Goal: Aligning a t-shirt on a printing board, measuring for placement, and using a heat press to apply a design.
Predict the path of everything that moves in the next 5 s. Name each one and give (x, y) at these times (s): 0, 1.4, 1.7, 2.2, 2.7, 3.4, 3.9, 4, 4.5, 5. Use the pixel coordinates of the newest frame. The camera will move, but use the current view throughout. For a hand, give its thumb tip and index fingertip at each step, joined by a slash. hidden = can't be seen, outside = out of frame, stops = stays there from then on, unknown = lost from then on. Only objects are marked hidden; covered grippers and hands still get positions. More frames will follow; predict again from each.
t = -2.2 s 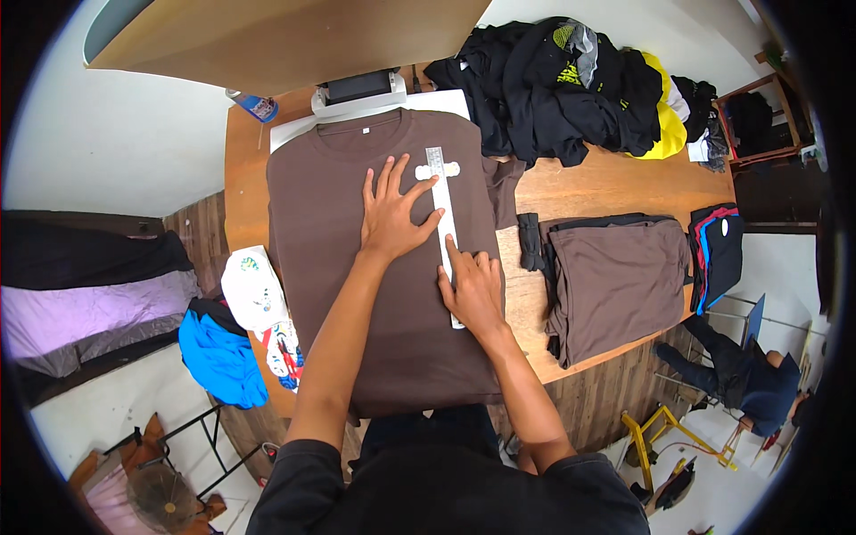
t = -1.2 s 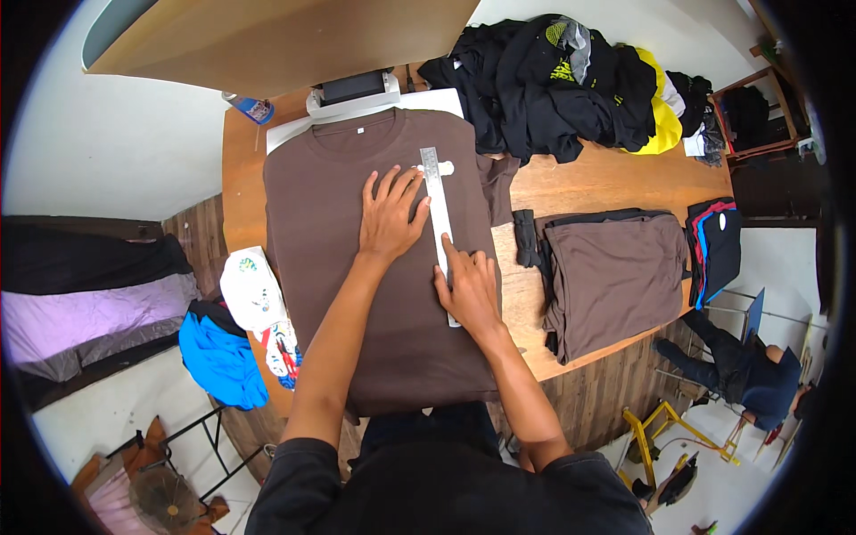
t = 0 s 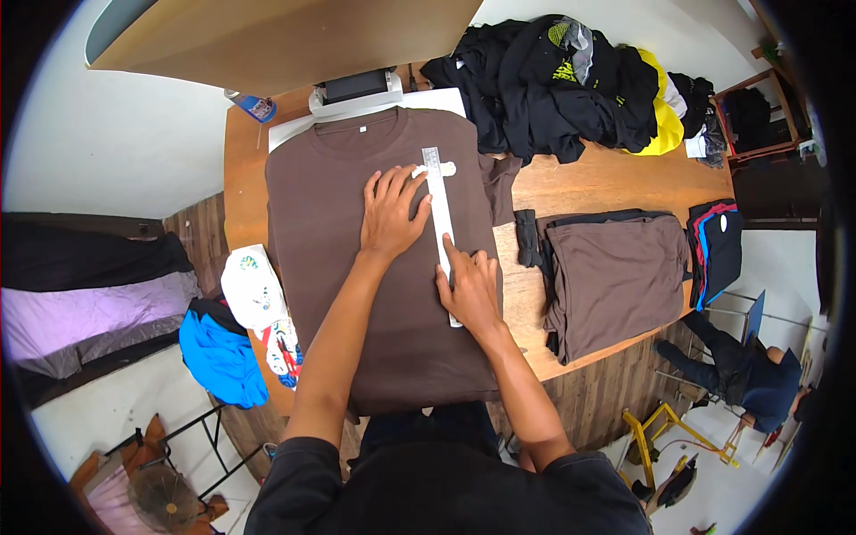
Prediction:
metal ruler: (443, 237) (444, 236) (444, 236) (444, 237) (444, 236) (466, 254) (496, 195) (493, 193) (493, 183) (493, 184)
left hand: (424, 197)/(419, 172) (434, 204)/(430, 169) (434, 204)/(431, 169) (432, 204)/(430, 170) (433, 204)/(430, 168) (411, 225)/(409, 199) stops
right hand: (438, 267)/(444, 236) (438, 268)/(444, 236) (438, 268)/(444, 236) (438, 268)/(444, 236) (438, 268)/(444, 236) (492, 297)/(485, 271) (530, 207)/(517, 194) (527, 204)/(512, 190) (526, 193)/(511, 178) (526, 190)/(512, 178)

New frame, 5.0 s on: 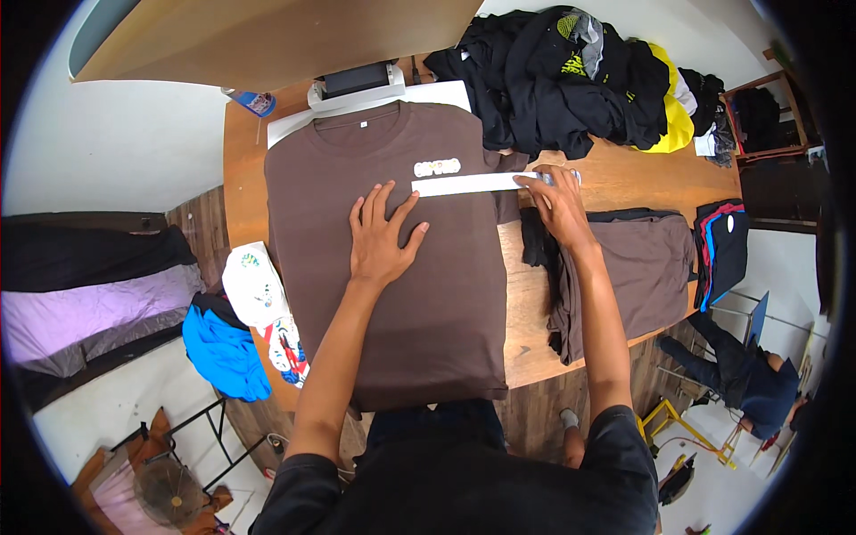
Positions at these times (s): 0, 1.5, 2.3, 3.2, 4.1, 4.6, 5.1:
metal ruler: (498, 182) (498, 181) (503, 194) (446, 229) stops
right hand: (532, 189)/(518, 176) (532, 192)/(516, 175) (537, 209)/(522, 191) (440, 253)/(449, 221) (437, 259)/(446, 224) stops

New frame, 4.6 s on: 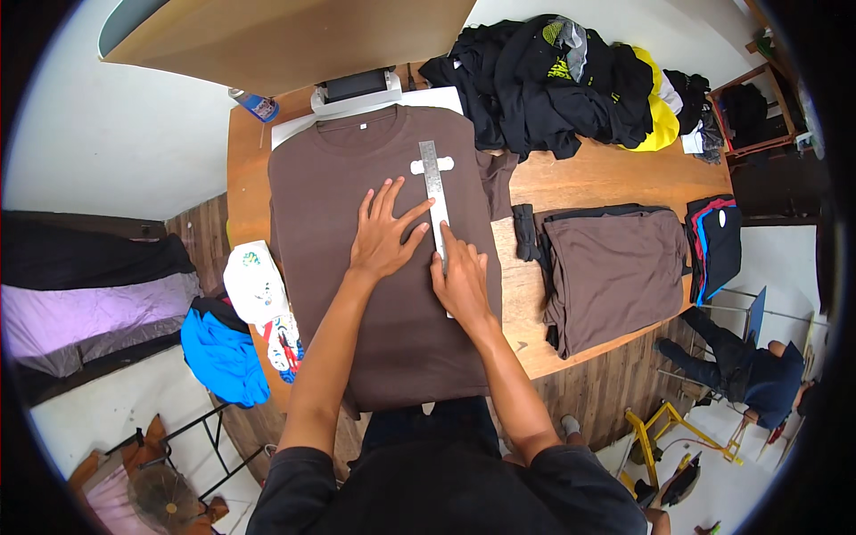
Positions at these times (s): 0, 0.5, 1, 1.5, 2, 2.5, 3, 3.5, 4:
metal ruler: (440, 227) (440, 227) (441, 227) (442, 228) (442, 228) (461, 249) (495, 189) (491, 178) (490, 178)
right hand: (433, 252)/(441, 218) (433, 255)/(440, 223) (433, 254)/(441, 221) (434, 252)/(442, 218) (435, 252)/(442, 220) (482, 290)/(471, 259) (524, 201)/(511, 184) (524, 188)/(508, 171) (523, 185)/(507, 169)

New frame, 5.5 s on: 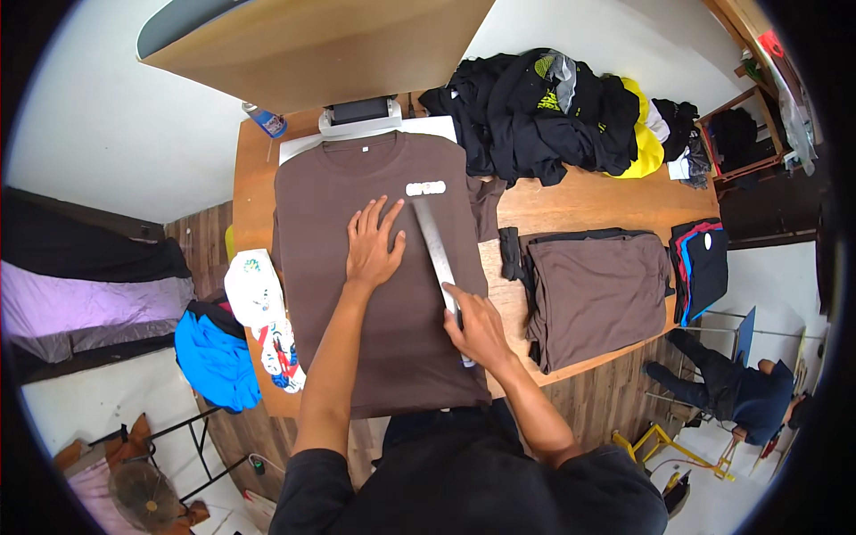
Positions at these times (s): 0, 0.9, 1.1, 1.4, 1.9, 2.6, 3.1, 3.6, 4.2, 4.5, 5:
metal ruler: (444, 277) (433, 240) (433, 241) (433, 243) (433, 244) (432, 245) (435, 244) (500, 293) (491, 295) stops
left hand: (396, 231)/(399, 201) (405, 235)/(416, 210) stops
right hand: (445, 311)/(443, 284) (424, 264)/(428, 240) (424, 266)/(428, 241) unknown

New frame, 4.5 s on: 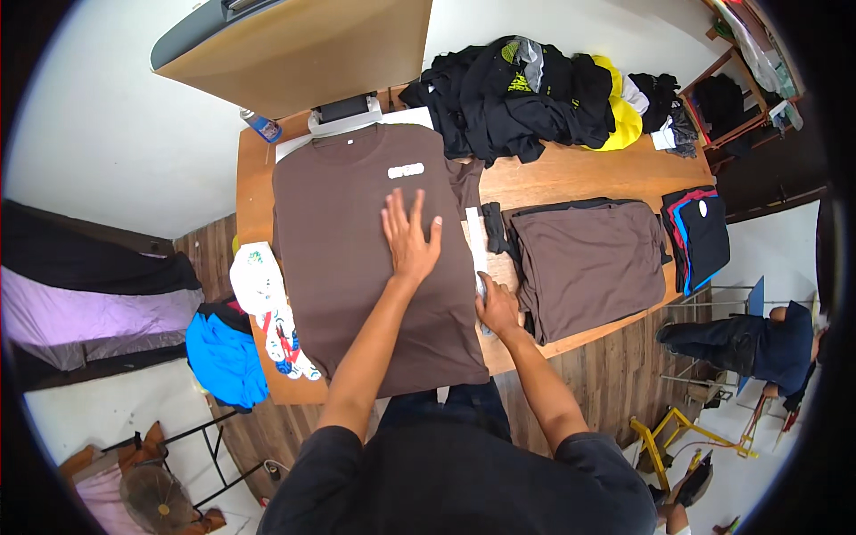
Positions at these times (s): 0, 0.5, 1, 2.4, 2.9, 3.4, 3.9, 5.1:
metal ruler: (479, 267) (480, 266) (481, 267) (478, 274) (479, 293) stops
heat press lid: (302, 49) (302, 49) (302, 49) (302, 49) (295, 32) (313, 52) (321, 132) (364, 205)
left hand: (443, 221)/(434, 194) (451, 222)/(445, 193) (477, 261)/(466, 246) (358, 387)/(331, 375) (364, 429)/(352, 421) (242, 119)/(216, 82) (281, 166)/(273, 134) (363, 313)/(363, 300)
right hand: (474, 295)/(476, 270) (473, 294)/(476, 271) (476, 297)/(480, 271) (489, 294)/(493, 280) outside (283, 25)/outside (311, 159)/(329, 124) (385, 310)/(383, 293)

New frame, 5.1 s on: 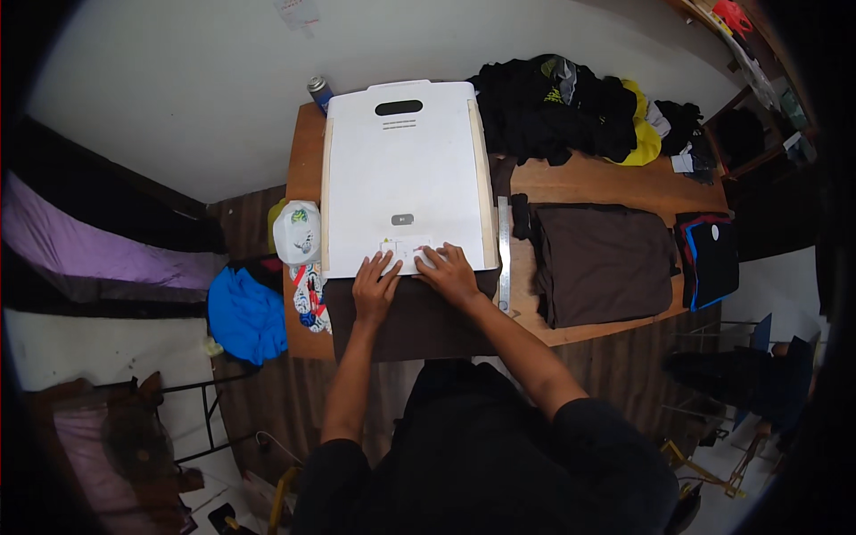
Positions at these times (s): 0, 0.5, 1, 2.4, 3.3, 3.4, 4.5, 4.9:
white plastic bag of transfers: (297, 233) (297, 233) (297, 233) (301, 231) (351, 212) stops
right hand: (413, 272)/(413, 256) (409, 245)/(409, 218) (406, 243)/(407, 213) (413, 242)/(419, 213) (403, 244)/(417, 217) (404, 244)/(418, 217) (397, 256)/(400, 240) (311, 299)/(317, 289)

